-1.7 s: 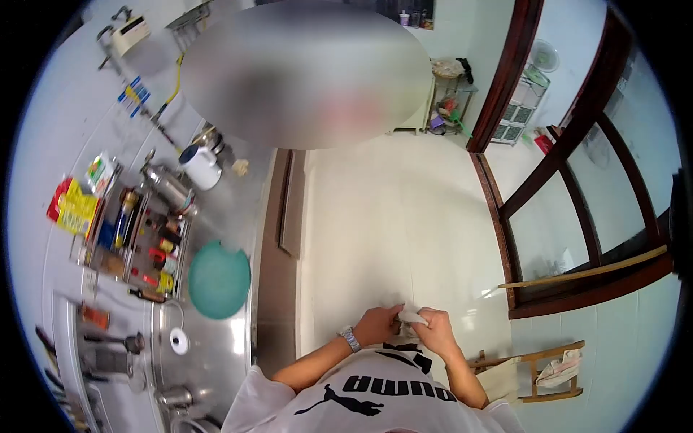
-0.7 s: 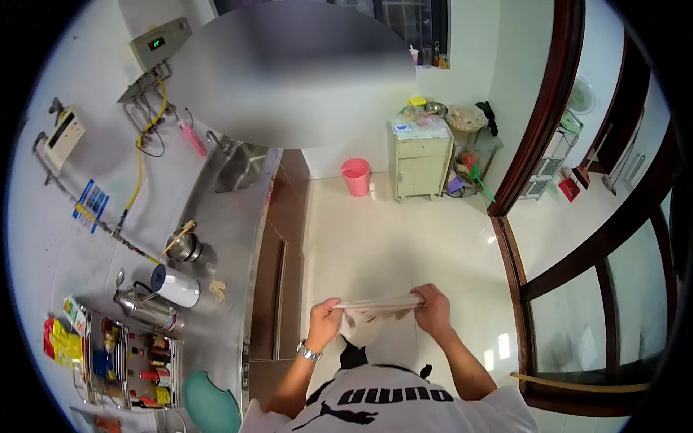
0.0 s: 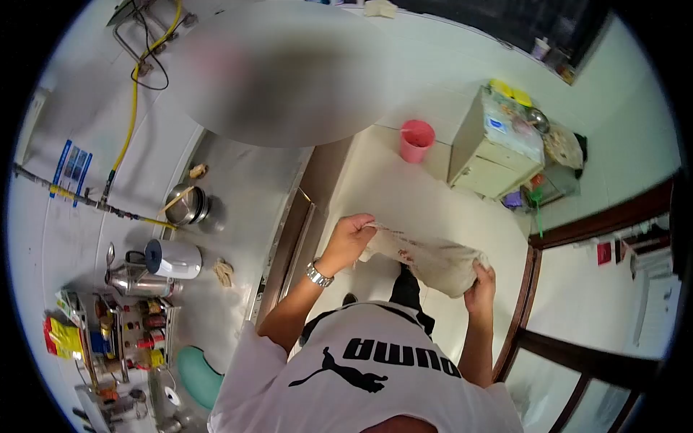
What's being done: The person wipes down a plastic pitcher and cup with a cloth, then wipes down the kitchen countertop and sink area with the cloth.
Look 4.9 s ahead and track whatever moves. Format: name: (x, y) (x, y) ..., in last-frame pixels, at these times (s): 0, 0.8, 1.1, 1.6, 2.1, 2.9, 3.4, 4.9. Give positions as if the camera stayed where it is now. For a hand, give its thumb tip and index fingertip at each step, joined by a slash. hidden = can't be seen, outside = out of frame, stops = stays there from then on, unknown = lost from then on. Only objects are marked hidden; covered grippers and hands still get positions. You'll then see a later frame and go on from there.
off-white cleaning cloth: (428, 260) (391, 122) (365, 70) (334, 48) (338, 39) (331, 60) (295, 59) (276, 67)
left hand: (374, 229)/(374, 222) (350, 122)/(354, 124) (344, 99)/(346, 105) (299, 100)/(302, 104) (302, 104)/(305, 108) (297, 123)/(302, 123) (303, 106)/(307, 106) (300, 105)/(305, 104)
right hand: (476, 261)/(471, 255) (416, 111)/(411, 113) (384, 56)/(375, 58) (342, 48)/(337, 46) (346, 39)/(343, 39) (333, 66)/(336, 66) (297, 58)/(297, 58) (280, 68)/(275, 70)

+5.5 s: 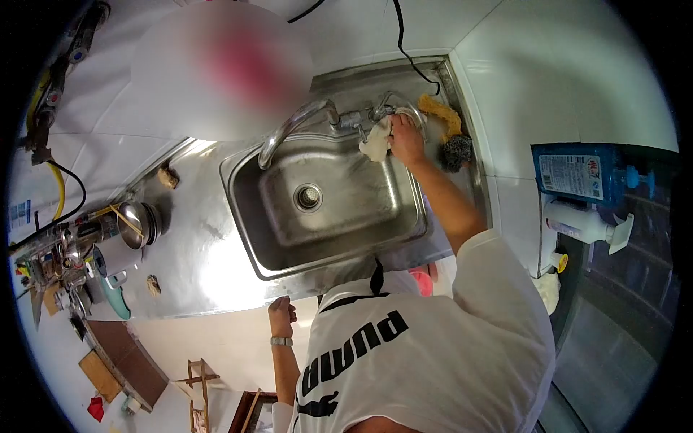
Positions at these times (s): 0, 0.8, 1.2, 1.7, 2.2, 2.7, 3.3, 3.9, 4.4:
off-white cleaning cloth: (381, 135) (391, 102) (372, 88) (369, 86) (374, 84) (365, 86) (354, 89) stops
left hand: (286, 297)/(291, 303) (286, 301)/(291, 307) (293, 295)/(297, 301) (293, 292)/(298, 298) (293, 278)/(297, 286) (293, 291)/(297, 299) (290, 283)/(294, 291) (286, 285)/(290, 292) (289, 290)/(293, 298)
right hand: (390, 131)/(392, 115) (383, 88)/(384, 76) (372, 104)/(361, 89) (376, 101)/(360, 88) (382, 101)/(362, 83) (372, 100)/(352, 86) (360, 107)/(349, 87) (365, 99)/(351, 87) (358, 100)/(344, 87)

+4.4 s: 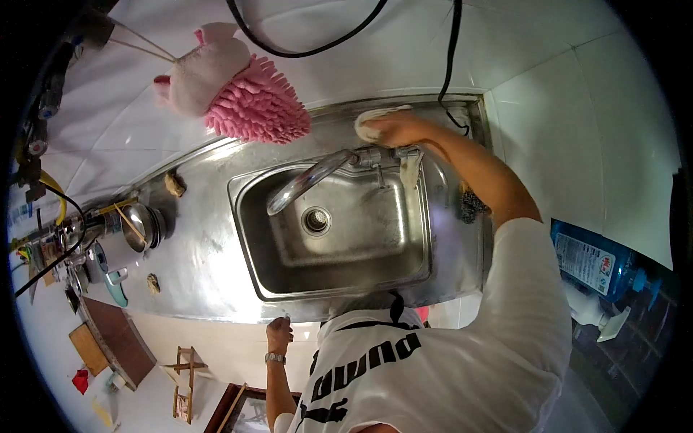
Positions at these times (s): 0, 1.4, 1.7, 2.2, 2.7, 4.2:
off-white cleaning cloth: (376, 123) (440, 123) (445, 126) (424, 129) (494, 117) (474, 114)
right hand: (381, 140)/(367, 121) (437, 138)/(443, 114) (445, 134)/(451, 119) (435, 135)/(433, 127) (504, 122)/(503, 121) (477, 133)/(481, 118)

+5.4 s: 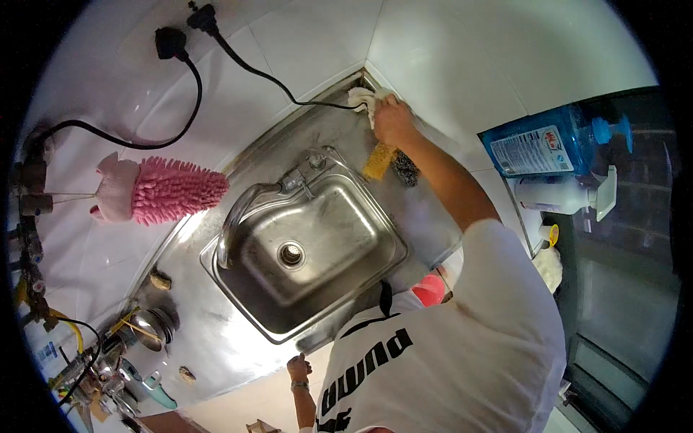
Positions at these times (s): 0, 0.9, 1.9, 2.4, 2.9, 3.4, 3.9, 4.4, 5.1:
off-white cleaning cloth: (368, 101) (317, 118) (350, 85) (355, 83) (357, 84) (334, 95) (321, 108) stops
left hand: (302, 353)/(305, 357) (299, 349)/(304, 354) (300, 350)/(305, 354) (306, 354)/(311, 357) (300, 347)/(305, 351) (303, 353)/(309, 355) (306, 349)/(311, 353) (313, 360)/(319, 364) (312, 359)/(317, 362)
right hand: (378, 122)/(382, 106) (315, 134)/(314, 118) (326, 110)/(340, 86) (331, 103)/(346, 79) (326, 101)/(350, 83) (336, 117)/(330, 96) (333, 123)/(317, 112) (333, 122)/(321, 113) (320, 123)/(313, 106)

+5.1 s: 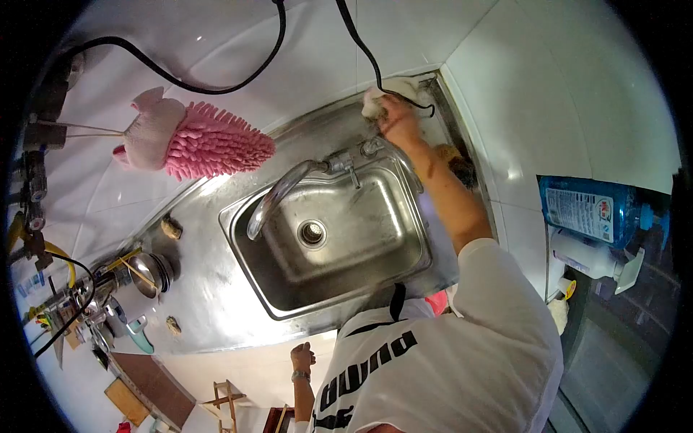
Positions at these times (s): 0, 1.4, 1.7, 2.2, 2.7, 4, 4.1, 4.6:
off-white cleaning cloth: (388, 97) (488, 217) (476, 158) (456, 110) (491, 251) (474, 210) (469, 187) (484, 252)
yellow sponge: (445, 156) (445, 156) (435, 162) (416, 148) stops
steel wool scourer: (460, 170) (460, 170) (444, 155) (425, 126) (435, 137) stops
left hand: (307, 342)/(311, 347) (300, 333)/(302, 337) (301, 334)/(304, 338) (301, 334)/(304, 340) (303, 333)/(302, 338) (289, 329)/(290, 334) (289, 332)/(289, 336) (293, 338)/(295, 344)
right hand: (384, 112)/(381, 94) (475, 226)/(490, 207) (463, 182)/(471, 157) (455, 136)/(454, 112) (484, 274)/(493, 256) (455, 229)/(468, 211) (448, 206)/(463, 186) (456, 269)/(477, 250)

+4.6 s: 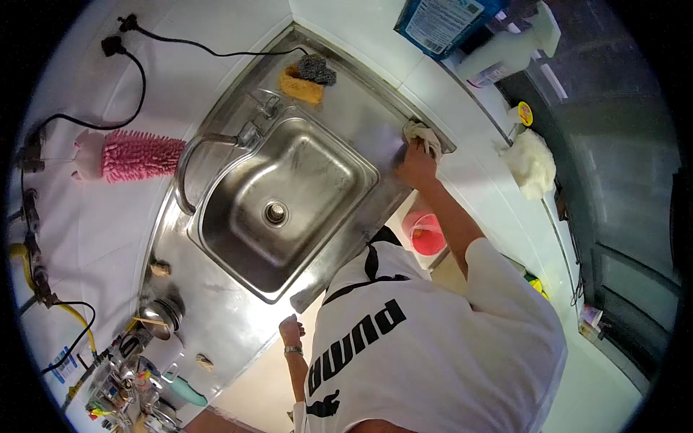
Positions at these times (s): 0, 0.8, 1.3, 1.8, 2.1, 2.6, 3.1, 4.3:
off-white cleaning cloth: (421, 137) (403, 119) (405, 182) (401, 176) (409, 147) (384, 124) (353, 104) (378, 174)
left hand: (293, 314)/(298, 321) (295, 315)/(300, 319) (287, 328)/(291, 334) (286, 327)/(289, 332) (293, 326)/(298, 331) (305, 321)/(309, 327) stops
right hand: (402, 168)/(414, 140) (398, 145)/(398, 120) (393, 208)/(393, 192) (405, 196)/(409, 175) (406, 164)/(419, 139) (382, 136)/(394, 113) (360, 117)/(364, 97) (373, 107)/(378, 99)

